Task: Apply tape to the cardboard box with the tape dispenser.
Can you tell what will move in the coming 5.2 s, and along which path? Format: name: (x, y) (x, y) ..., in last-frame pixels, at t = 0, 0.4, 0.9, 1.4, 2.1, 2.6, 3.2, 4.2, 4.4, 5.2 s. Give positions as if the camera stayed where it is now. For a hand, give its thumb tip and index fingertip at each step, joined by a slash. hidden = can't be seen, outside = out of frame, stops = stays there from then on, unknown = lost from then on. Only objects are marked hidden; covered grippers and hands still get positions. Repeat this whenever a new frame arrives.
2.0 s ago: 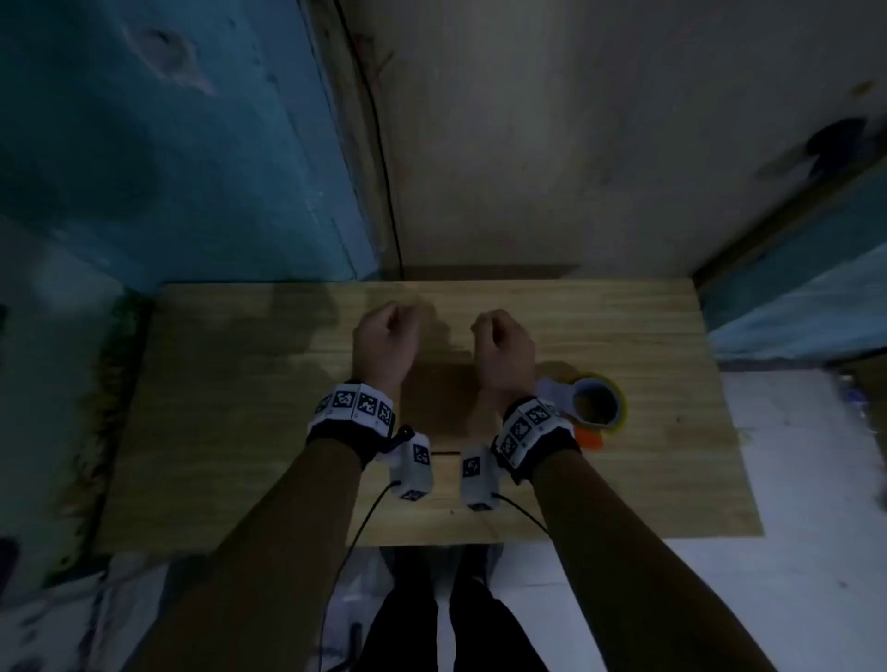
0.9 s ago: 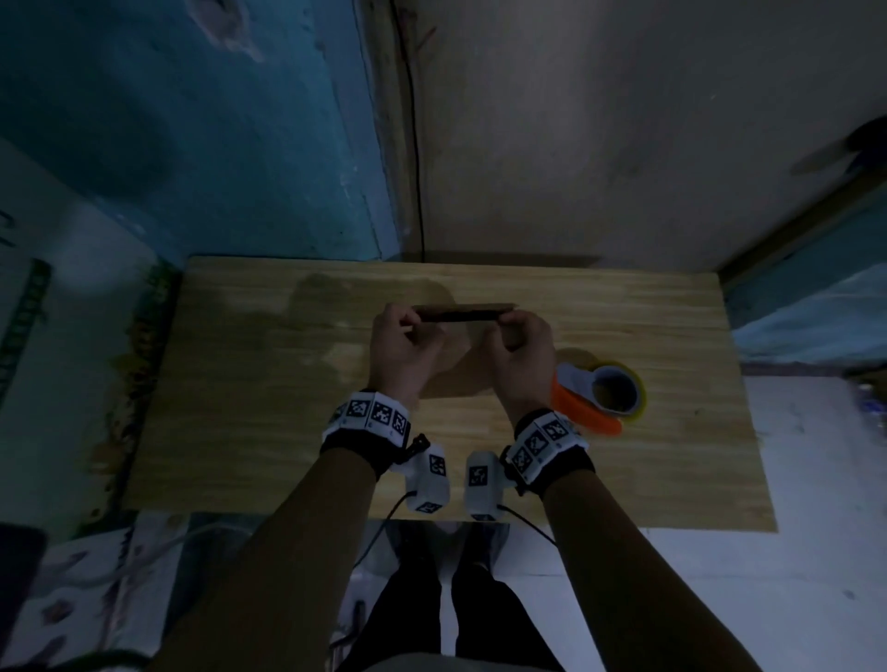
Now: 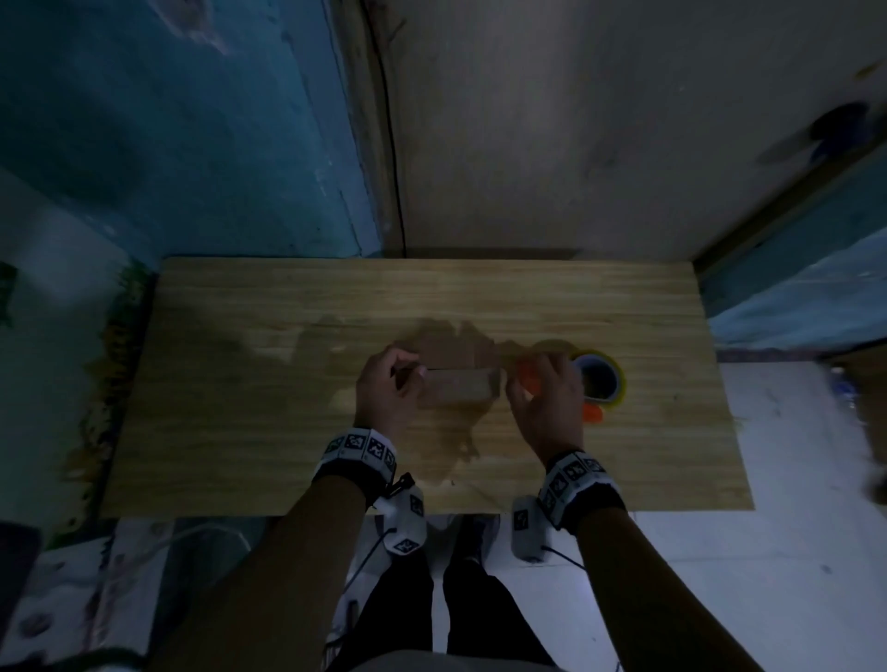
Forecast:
small brown cardboard box: (453, 374) (454, 375) (454, 374) (449, 378) (432, 382) (433, 385) (437, 385) (449, 385) stops
orange tape dispenser with tape roll: (577, 381) (568, 380) (551, 346) (458, 344) (421, 346) (425, 348) stops
left hand: (420, 367)/(418, 362) (420, 366)/(418, 361) (419, 367)/(418, 361) (416, 364)/(416, 360) (367, 354)/(379, 355) (394, 362)/(403, 354) (378, 369)/(387, 379) (387, 371)/(401, 383) (387, 374)/(402, 387) (405, 384)/(414, 385)
right hand: (512, 380)/(522, 371) (541, 377)/(573, 375) (549, 360)/(568, 342) (457, 332)/(468, 328) (413, 330)/(430, 331) (418, 333)/(433, 331) (412, 327)/(433, 331) (418, 333)/(445, 342) (415, 331)/(445, 340) (413, 327)/(439, 333)

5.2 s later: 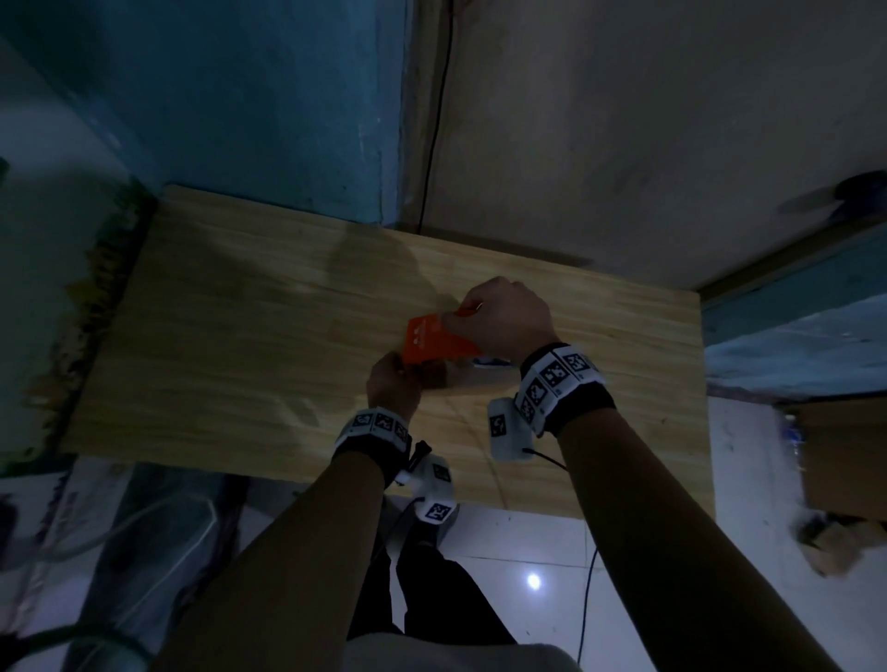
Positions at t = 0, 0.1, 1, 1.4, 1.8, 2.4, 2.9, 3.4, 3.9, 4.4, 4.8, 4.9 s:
small brown cardboard box: (456, 374) (456, 375) (462, 377) (465, 377) (469, 376) (478, 380) (480, 378) (476, 376) (474, 371) (485, 372) (486, 365) (489, 364)
orange tape dispenser with tape roll: (446, 339) (447, 340) (447, 344) (448, 343) (450, 344) (472, 351) (487, 347) (486, 346) (481, 343) (521, 352) (544, 360) (555, 364)
left hand: (411, 365)/(419, 368) (410, 368)/(408, 364) (428, 377)/(437, 364) (463, 378)/(437, 353) (448, 369)/(437, 350) (443, 370)/(436, 357) (447, 367)/(434, 337) (429, 340)/(437, 345) (440, 351)/(443, 317) (450, 327)/(451, 323) stops
right hand: (438, 310)/(460, 320) (438, 312)/(460, 323) (439, 316)/(460, 322) (439, 318)/(461, 324) (441, 325)/(463, 322) (467, 333)/(484, 330) (481, 326)/(498, 332) (484, 322)/(498, 333) (474, 322)/(503, 327) (509, 336)/(554, 353) (539, 348)/(575, 365) (549, 349)/(583, 369)

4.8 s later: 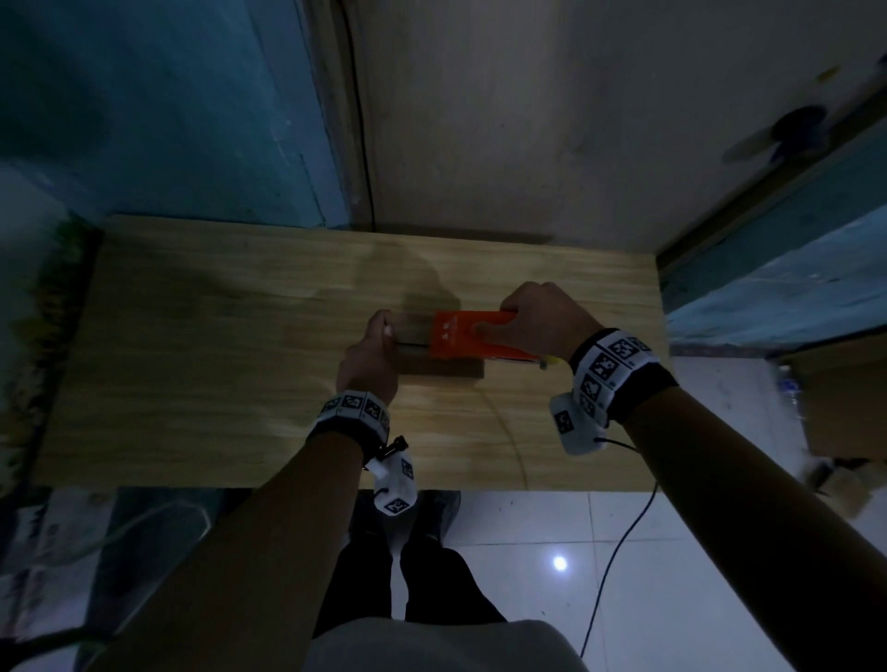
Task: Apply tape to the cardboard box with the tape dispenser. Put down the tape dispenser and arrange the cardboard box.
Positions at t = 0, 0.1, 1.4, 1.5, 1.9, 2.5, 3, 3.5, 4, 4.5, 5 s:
orange tape dispenser with tape roll: (480, 337) (492, 339) (543, 353) (545, 353) (559, 355) (546, 354) (512, 398) (538, 354) (526, 371) (547, 376) (547, 376)
left hand: (389, 318)/(393, 312) (389, 319)/(390, 309) (395, 325)/(391, 310) (394, 326)/(391, 310) (395, 325)/(388, 309) (399, 323)/(392, 307) (397, 323)/(392, 306) (397, 326)/(391, 308) (391, 334)/(390, 322) (385, 335)/(381, 323) (407, 334)/(385, 321)
right hand: (473, 325)/(512, 338) (483, 325)/(521, 341) (541, 342)/(564, 354) (543, 343)/(565, 355) (555, 347)/(580, 359) (537, 343)/(575, 356) (498, 391)/(527, 382) (539, 349)/(555, 360) (528, 366)/(546, 367) (416, 347)/(483, 306) (448, 338)/(483, 308)

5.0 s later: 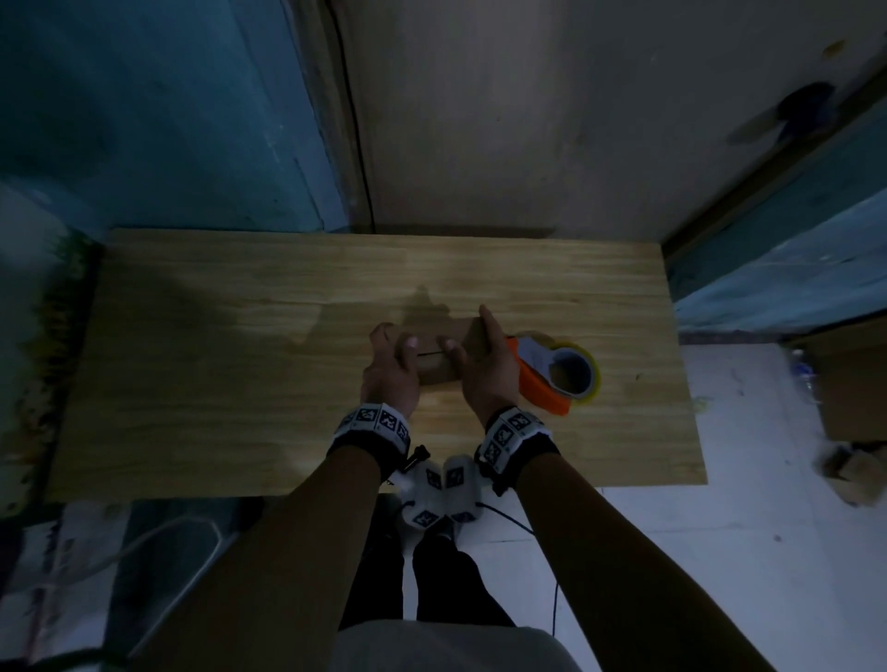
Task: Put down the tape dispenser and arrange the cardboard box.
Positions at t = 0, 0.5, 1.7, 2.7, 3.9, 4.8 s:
orange tape dispenser with tape roll: (553, 373) (553, 373) (553, 373) (553, 373) (553, 373) (536, 341)
left hand: (411, 336)/(388, 323) (408, 332)/(391, 319) (402, 333)/(391, 319) (387, 318)/(394, 322) (401, 358)/(402, 351) (399, 354)/(404, 350)
right hand: (452, 338)/(486, 306) (477, 329)/(484, 311) (436, 356)/(439, 313) (465, 341)/(477, 314) (458, 375)/(461, 347) (532, 362)/(553, 341)

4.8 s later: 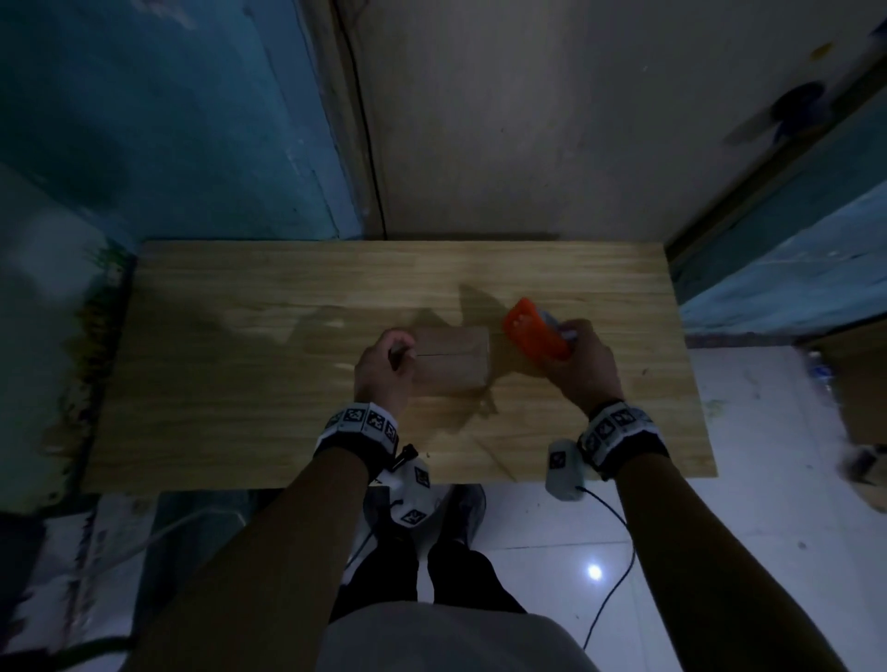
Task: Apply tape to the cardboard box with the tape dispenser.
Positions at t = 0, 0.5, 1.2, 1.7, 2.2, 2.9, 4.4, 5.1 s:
small brown cardboard box: (446, 359) (441, 370) (431, 371) (437, 371) stops
orange tape dispenser with tape roll: (541, 334) (443, 334) (427, 331) (432, 331) (428, 335) (406, 344) stops
left hand: (410, 347)/(415, 344) (408, 349)/(408, 337) (370, 342)/(383, 344) (396, 341)/(405, 346) (383, 345)/(387, 364) (371, 364)/(383, 379) (383, 365)/(388, 355) (421, 374)/(422, 365)
right hand: (538, 355)/(558, 334) (437, 325)/(451, 316) (420, 315)/(435, 313) (424, 315)/(441, 313) (420, 318)/(442, 321) (395, 326)/(417, 325) stops

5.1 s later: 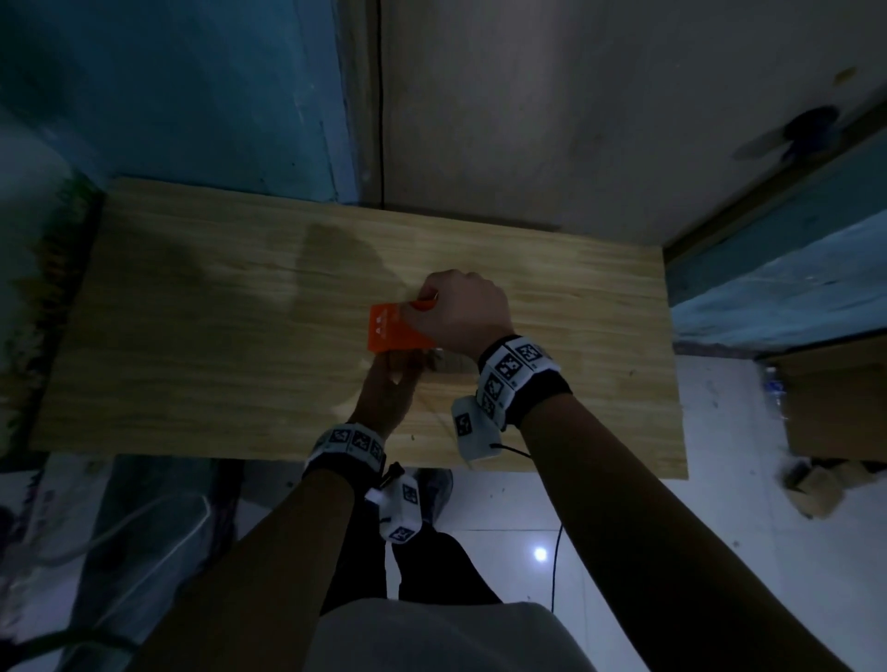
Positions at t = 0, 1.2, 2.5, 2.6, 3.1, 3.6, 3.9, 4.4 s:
small brown cardboard box: (432, 360) (449, 354) (463, 351) stops
orange tape dispenser with tape roll: (409, 327) (491, 339) (523, 348) (523, 350) (561, 364) (591, 374) (589, 377) (584, 379)
left hand: (418, 355)/(420, 346) (418, 350)/(400, 329) (428, 316)/(427, 320) stops
right hand: (398, 304)/(423, 302) (483, 320)/(514, 331) (521, 334)/(539, 335) (523, 338)/(540, 337) (561, 353)/(576, 352) (590, 368)/(603, 365) (585, 371)/(602, 369) (580, 372)/(598, 381)

